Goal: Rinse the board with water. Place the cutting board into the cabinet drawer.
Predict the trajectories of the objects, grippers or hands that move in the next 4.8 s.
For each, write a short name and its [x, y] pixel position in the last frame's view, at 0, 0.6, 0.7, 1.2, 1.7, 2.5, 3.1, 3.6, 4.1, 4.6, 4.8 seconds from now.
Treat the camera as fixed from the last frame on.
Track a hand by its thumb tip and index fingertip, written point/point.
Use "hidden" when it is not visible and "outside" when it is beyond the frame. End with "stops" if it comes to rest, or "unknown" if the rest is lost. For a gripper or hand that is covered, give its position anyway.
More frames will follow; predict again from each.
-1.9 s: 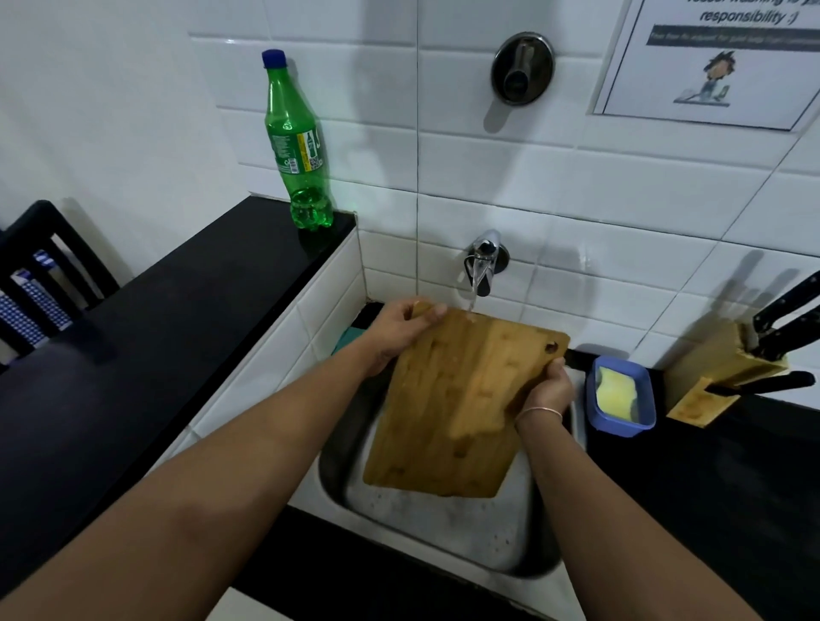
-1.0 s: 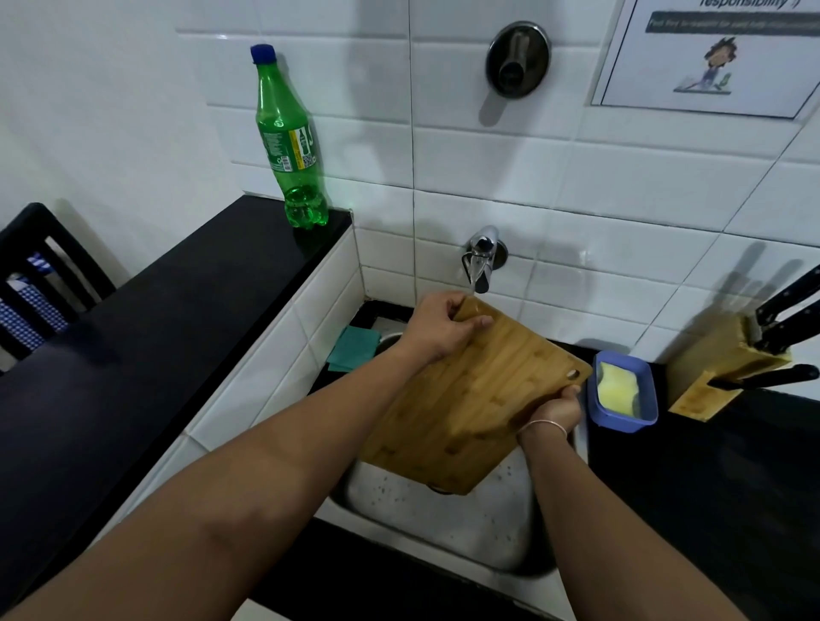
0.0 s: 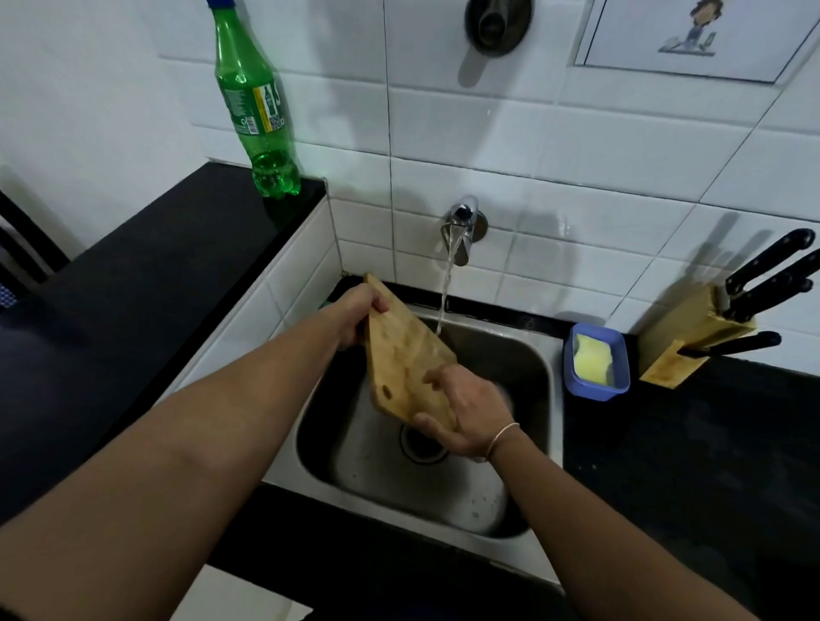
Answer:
wooden cutting board: [407, 359] [418, 375] [416, 372] [438, 380] [497, 360] outside outside outside hidden outside outside
left hand: [385, 316]/[390, 317] [415, 300]/[431, 304] [407, 272]/[431, 270] [453, 258]/[462, 254] [436, 275]/[431, 256] outside outside outside outside outside outside
right hand: [425, 403]/[432, 375] [441, 335]/[448, 330] [439, 330]/[446, 329] [461, 338]/[470, 336] [528, 322]/[543, 330] outside outside outside unknown

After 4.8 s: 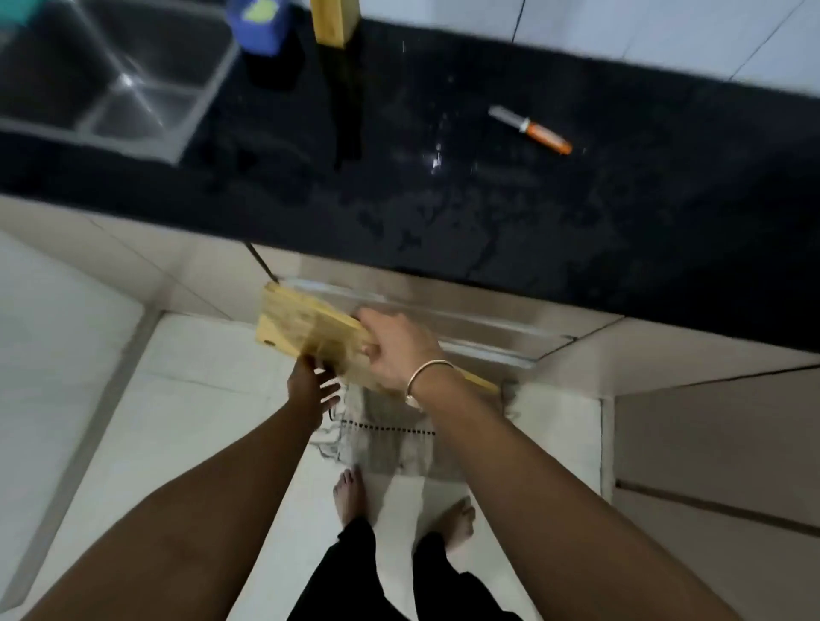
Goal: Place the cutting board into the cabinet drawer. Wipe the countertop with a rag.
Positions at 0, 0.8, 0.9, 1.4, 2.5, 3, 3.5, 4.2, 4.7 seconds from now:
wooden cutting board: [336, 335] [418, 344] [425, 348] [406, 350] [430, 378] [428, 371] hidden hidden hidden
drawer with wire rack: [468, 353] [468, 353] [387, 331] [355, 342] [413, 377] [407, 376] [410, 351] [415, 342] [415, 342]
left hand: [322, 358]/[333, 370] [370, 343]/[376, 337] [372, 338]/[374, 336] [348, 366]/[356, 370] [397, 382]/[394, 386] [373, 381]/[364, 383] [385, 350]/[393, 352] [371, 284]/[376, 269] [389, 281]/[396, 281]
right hand: [369, 350]/[357, 330] [430, 354]/[426, 339] [438, 353]/[435, 341] [415, 351]/[409, 344] [451, 400]/[443, 395] [433, 398]/[427, 401] [430, 375]/[425, 366] [441, 309]/[444, 293] [458, 318]/[449, 311]

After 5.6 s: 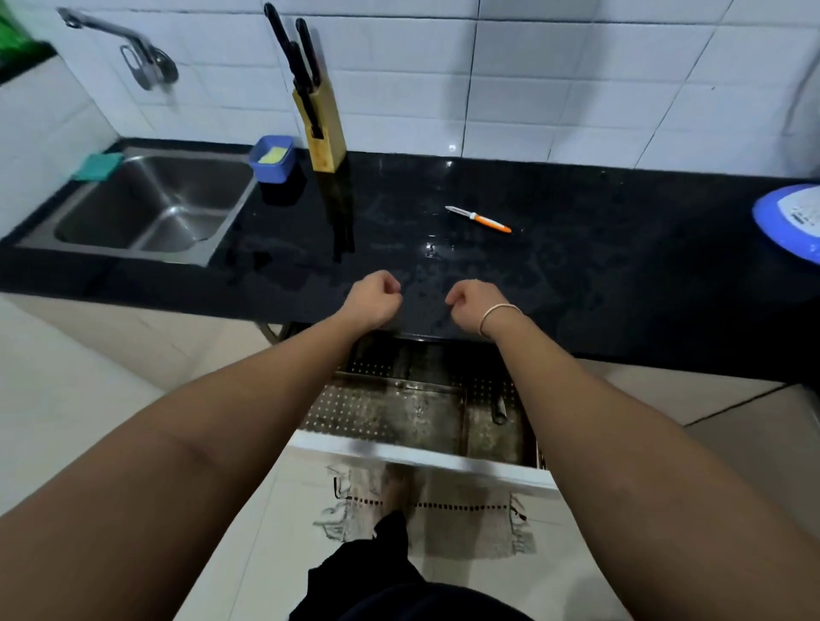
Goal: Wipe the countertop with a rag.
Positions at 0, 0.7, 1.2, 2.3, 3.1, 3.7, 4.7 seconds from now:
orange-handled peeler: [479, 219] [465, 214] [421, 257] [351, 410] hidden hidden hidden
drawer with perforated metal tray: [416, 416] [416, 416] [416, 416] [416, 416] [387, 349] [275, 331] hidden
left hand: [397, 291]/[400, 286] [415, 249]/[416, 240] [393, 288]/[401, 273] [335, 448]/[330, 438] [331, 352]/[330, 308] [179, 239]/[179, 219] [97, 190]/[104, 175]
right hand: [458, 305]/[445, 302] [477, 229]/[478, 214] [433, 277]/[428, 272] [354, 409]/[357, 414] [392, 337]/[382, 324] [209, 236]/[205, 225] [107, 188]/[112, 178]

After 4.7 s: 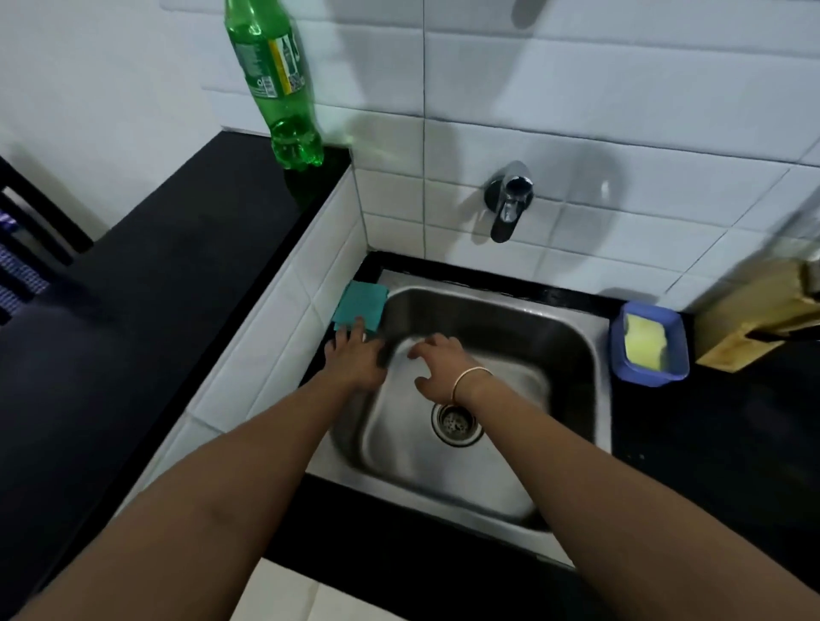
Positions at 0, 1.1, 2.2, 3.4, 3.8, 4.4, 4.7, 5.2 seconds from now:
teal cleaning cloth: [360, 305] hidden hidden [511, 301] [548, 326] [773, 384] outside outside
left hand: [388, 369]/[385, 333] [516, 339]/[523, 328] [498, 320]/[512, 308] [498, 307]/[498, 292] [576, 287]/[566, 272] outside outside outside
right hand: [419, 382]/[412, 353] [515, 286]/[504, 302] [522, 272]/[496, 301] [518, 296]/[503, 305] [563, 292]/[527, 309] outside/[766, 368] outside outside

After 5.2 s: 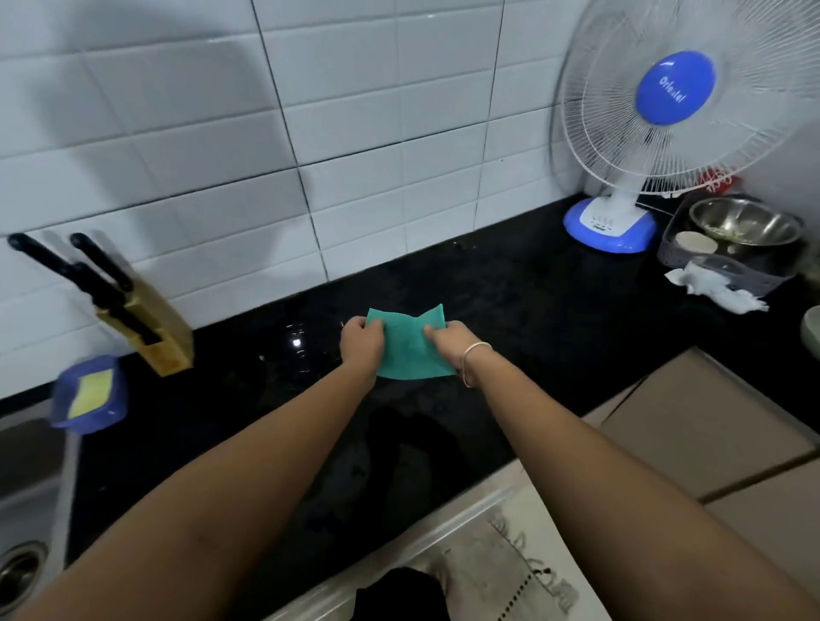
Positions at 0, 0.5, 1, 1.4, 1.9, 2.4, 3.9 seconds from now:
teal cleaning cloth: [409, 344] [518, 255] [522, 335] [506, 322] [481, 412] [481, 396] [408, 315]
left hand: [377, 325]/[381, 329] [424, 311]/[420, 308] [441, 388]/[409, 379] [442, 396]/[407, 385] [410, 446]/[368, 446] [461, 406]/[428, 393] [415, 339]/[379, 338]
right hand: [428, 328]/[425, 340] [516, 288]/[509, 276] [509, 333]/[513, 316] [492, 334]/[487, 310] [459, 436]/[457, 400] [476, 419]/[468, 384] [406, 337]/[398, 318]

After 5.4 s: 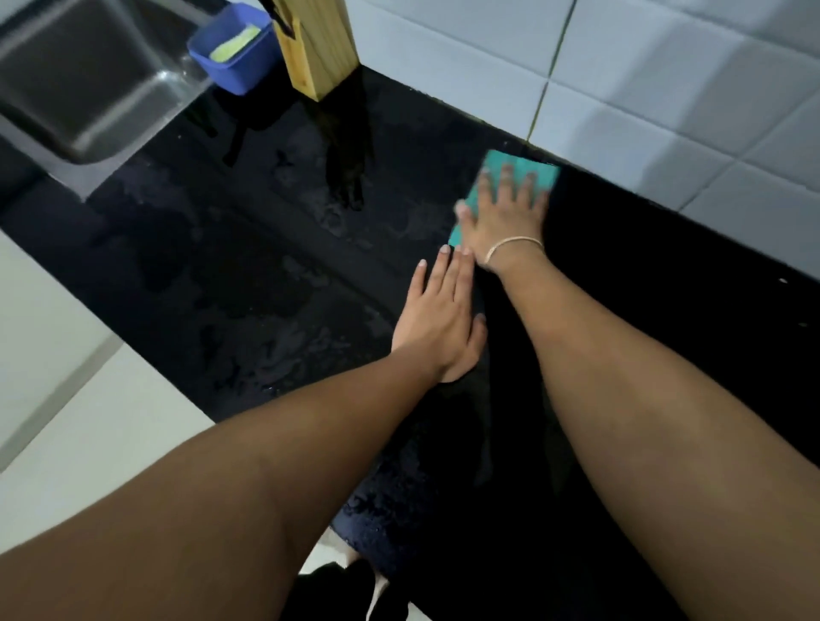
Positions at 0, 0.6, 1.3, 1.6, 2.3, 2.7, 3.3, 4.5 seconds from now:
teal cleaning cloth: [507, 195] [515, 206] [415, 384] [354, 286] [266, 280] [252, 317] [362, 219] [446, 227]
left hand: [476, 315]/[459, 254] [478, 312]/[462, 247] [335, 276]/[324, 232] [240, 307]/[215, 274] [194, 279]/[195, 257] [218, 268]/[208, 232] [282, 245]/[270, 223] [344, 246]/[329, 197]
right hand: [467, 208]/[495, 177] [481, 222]/[505, 186] [358, 390]/[397, 349] [314, 298]/[345, 261] [216, 308]/[252, 263] [223, 342]/[268, 301] [320, 239]/[355, 209] [421, 240]/[451, 211]

